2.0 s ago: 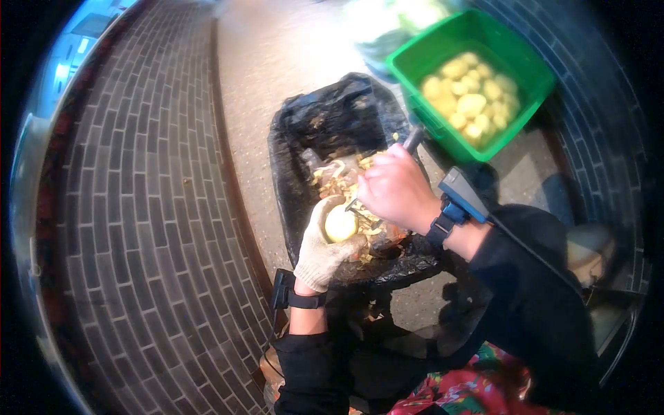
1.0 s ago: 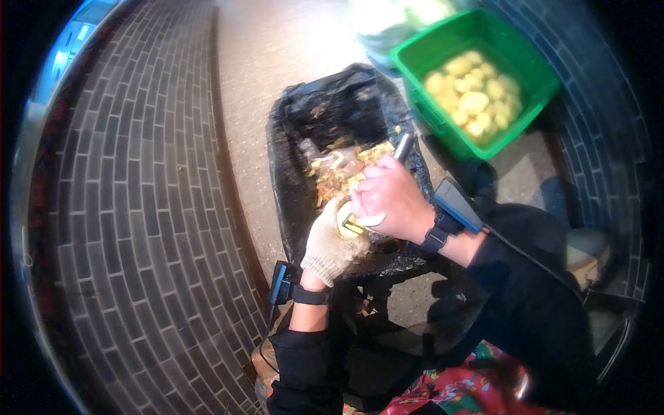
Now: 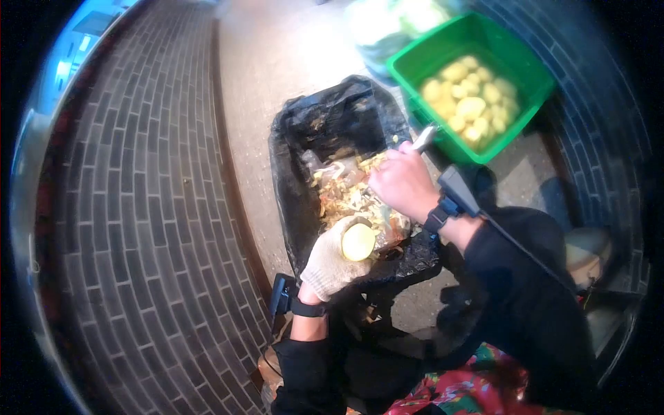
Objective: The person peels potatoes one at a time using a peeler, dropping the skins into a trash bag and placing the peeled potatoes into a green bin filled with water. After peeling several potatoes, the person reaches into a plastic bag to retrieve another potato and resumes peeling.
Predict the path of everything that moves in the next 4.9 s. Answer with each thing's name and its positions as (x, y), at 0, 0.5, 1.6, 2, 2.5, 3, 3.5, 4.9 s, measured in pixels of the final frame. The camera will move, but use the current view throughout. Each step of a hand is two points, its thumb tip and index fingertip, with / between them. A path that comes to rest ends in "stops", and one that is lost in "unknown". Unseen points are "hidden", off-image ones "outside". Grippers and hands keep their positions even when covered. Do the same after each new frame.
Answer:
metal vegetable peeler: (400, 161) (380, 189) (377, 190) (392, 171) (377, 181) (377, 186) (387, 167) (408, 168)
peeled yellow potato: (358, 242) (356, 229) (353, 227) (361, 232) (350, 227) (355, 230) (354, 232) (357, 207)
left hand: (371, 255)/(364, 221) (374, 229)/(351, 208) (373, 228)/(347, 201) (372, 246)/(361, 211) (368, 240)/(355, 210) (372, 244)/(362, 212) (372, 245)/(357, 214) (326, 190)/(358, 181)
right hand: (373, 176)/(384, 187) (356, 194)/(369, 206) (350, 195)/(364, 209) (366, 178)/(381, 192) (356, 192)/(370, 202) (355, 197)/(370, 207) (363, 182)/(379, 193) (377, 186)/(391, 192)

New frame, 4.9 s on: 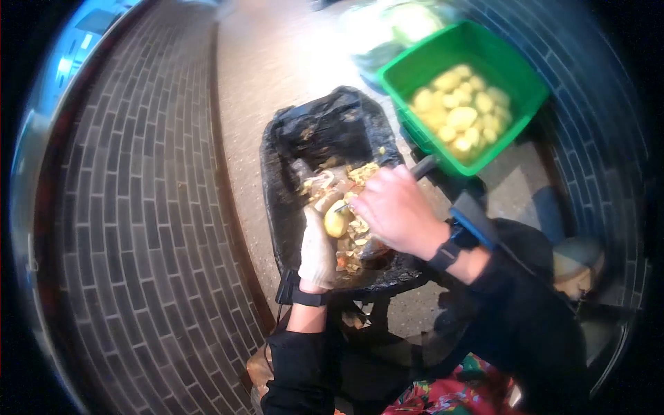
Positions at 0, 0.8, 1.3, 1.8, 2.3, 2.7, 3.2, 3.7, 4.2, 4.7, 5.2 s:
metal vegetable peeler: (384, 184) (378, 173) (362, 194) (376, 180) (376, 173) (381, 173) (383, 164) (369, 191) (364, 193) (376, 171) (366, 200)
peeled yellow potato: (336, 220) (327, 231) (331, 229) (331, 229) (330, 232) (323, 224) (332, 234) (332, 229) (327, 236) (326, 236) (334, 238)
left hand: (305, 203)/(339, 194) (294, 215)/(337, 207) (294, 215)/(333, 208) (295, 216)/(331, 210) (297, 217)/(329, 211) (291, 216)/(325, 207) (307, 212)/(338, 213) (312, 214)/(339, 216) (305, 213)/(335, 207) (307, 211)/(338, 207) (313, 213)/(340, 211)
right hand: (353, 202)/(368, 207) (344, 181)/(364, 196) (332, 201)/(352, 213) (341, 193)/(360, 202) (343, 176)/(363, 193) (348, 174)/(369, 192) (343, 182)/(366, 195) (335, 202)/(355, 211) (333, 204)/(352, 213) (344, 185)/(362, 198) (335, 208)/(355, 218)

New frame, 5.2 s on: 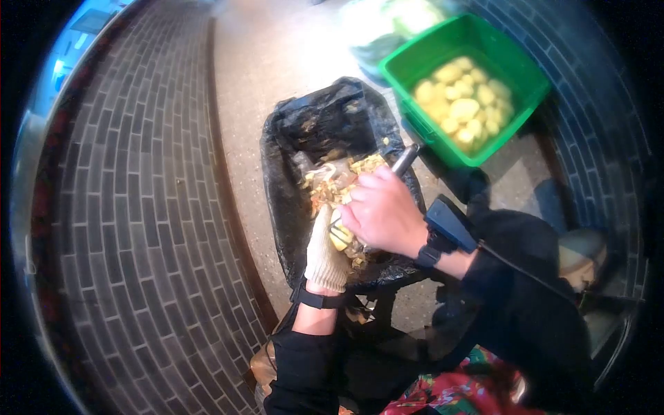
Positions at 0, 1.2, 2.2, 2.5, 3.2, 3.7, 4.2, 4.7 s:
metal vegetable peeler: (376, 190) (446, 181) (518, 114) (460, 140) (423, 161) (420, 174) (426, 201) hidden
peeled yellow potato: (341, 230) (85, 315) hidden hidden hidden hidden hidden hidden
right hand: (343, 198)/(364, 208) (441, 203)/(438, 175) (505, 121)/(510, 111) (452, 153)/(451, 142) (424, 169)/(423, 174) (416, 181)/(419, 191) (418, 198)/(422, 206) (422, 223)/(425, 227)

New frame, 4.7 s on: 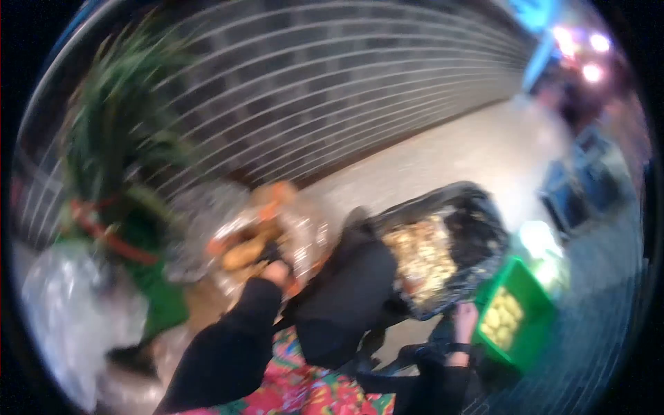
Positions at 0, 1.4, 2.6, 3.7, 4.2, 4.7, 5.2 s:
metal vegetable peeler: hidden (489, 303) (484, 249) (469, 246) (471, 246) (484, 247) (473, 247)
brown-skinned potato: hidden (501, 242) (473, 232) (461, 226) (462, 217) (469, 225) (464, 227)
left hand: (287, 261)/(283, 252) (507, 230)/(506, 230) (478, 208)/(482, 221) (465, 206)/(467, 215) (462, 197)/(468, 211) (472, 202)/(479, 216) (465, 204)/(474, 219)
right hand: (461, 305)/(457, 308) (487, 303)/(487, 303) (485, 256)/(482, 257) (468, 251)/(465, 255) (470, 251)/(465, 255) (483, 252)/(477, 255) (470, 251)/(468, 254)

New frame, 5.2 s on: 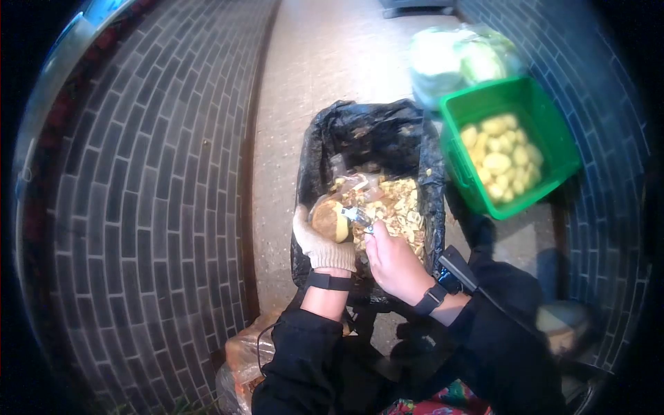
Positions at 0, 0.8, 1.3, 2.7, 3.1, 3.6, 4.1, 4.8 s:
metal vegetable peeler: (366, 223) (379, 213) (356, 245) (367, 243) (385, 221) (363, 211) (354, 248) (363, 217)
brown-skinned potato: (330, 221) (337, 217) (319, 208) (327, 218) (307, 213) (327, 213) (319, 211) (334, 216)
left hand: (296, 206)/(330, 193) (297, 198)/(332, 190) (279, 203)/(314, 190) (292, 204)/(325, 191) (290, 203)/(308, 195) (311, 194)/(326, 187) (300, 195)/(317, 196) (312, 195)/(321, 192)
right hand: (367, 238)/(373, 235) (378, 225)/(385, 224) (362, 256)/(367, 250) (374, 255)/(380, 247) (380, 237)/(391, 227) (376, 221)/(373, 215) (362, 254)/(362, 245) (369, 236)/(373, 226)

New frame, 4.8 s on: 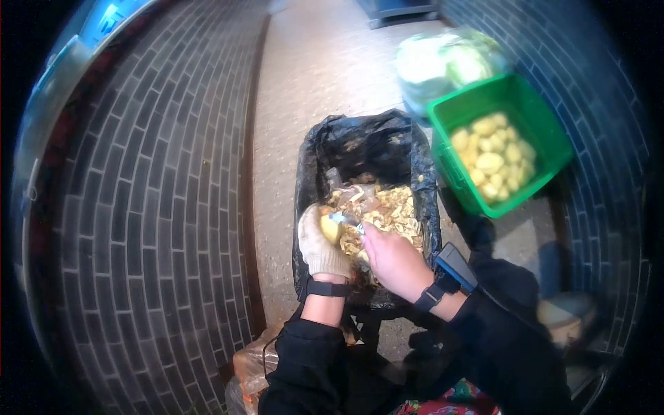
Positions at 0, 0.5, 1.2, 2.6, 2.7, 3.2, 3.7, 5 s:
metal vegetable peeler: (356, 225) (364, 214) (345, 249) (372, 210) (371, 212) (349, 246) (372, 211) (369, 214)
brown-skinned potato: (329, 226) (332, 227) (310, 222) (340, 221) (340, 223) (319, 222) (335, 221) (345, 223)
left hand: (307, 208)/(316, 204) (307, 205)/(328, 203) (285, 212)/(307, 208) (323, 199)/(341, 203) (323, 200)/(340, 204) (301, 208)/(313, 210) (311, 200)/(334, 201) (324, 200)/(337, 203)
right hand: (363, 242)/(366, 234) (372, 228)/(373, 222) (353, 264)/(357, 255) (376, 225)/(379, 215) (375, 228)/(378, 219) (354, 262)/(360, 257) (378, 226)/(382, 220) (373, 230)/(380, 223)

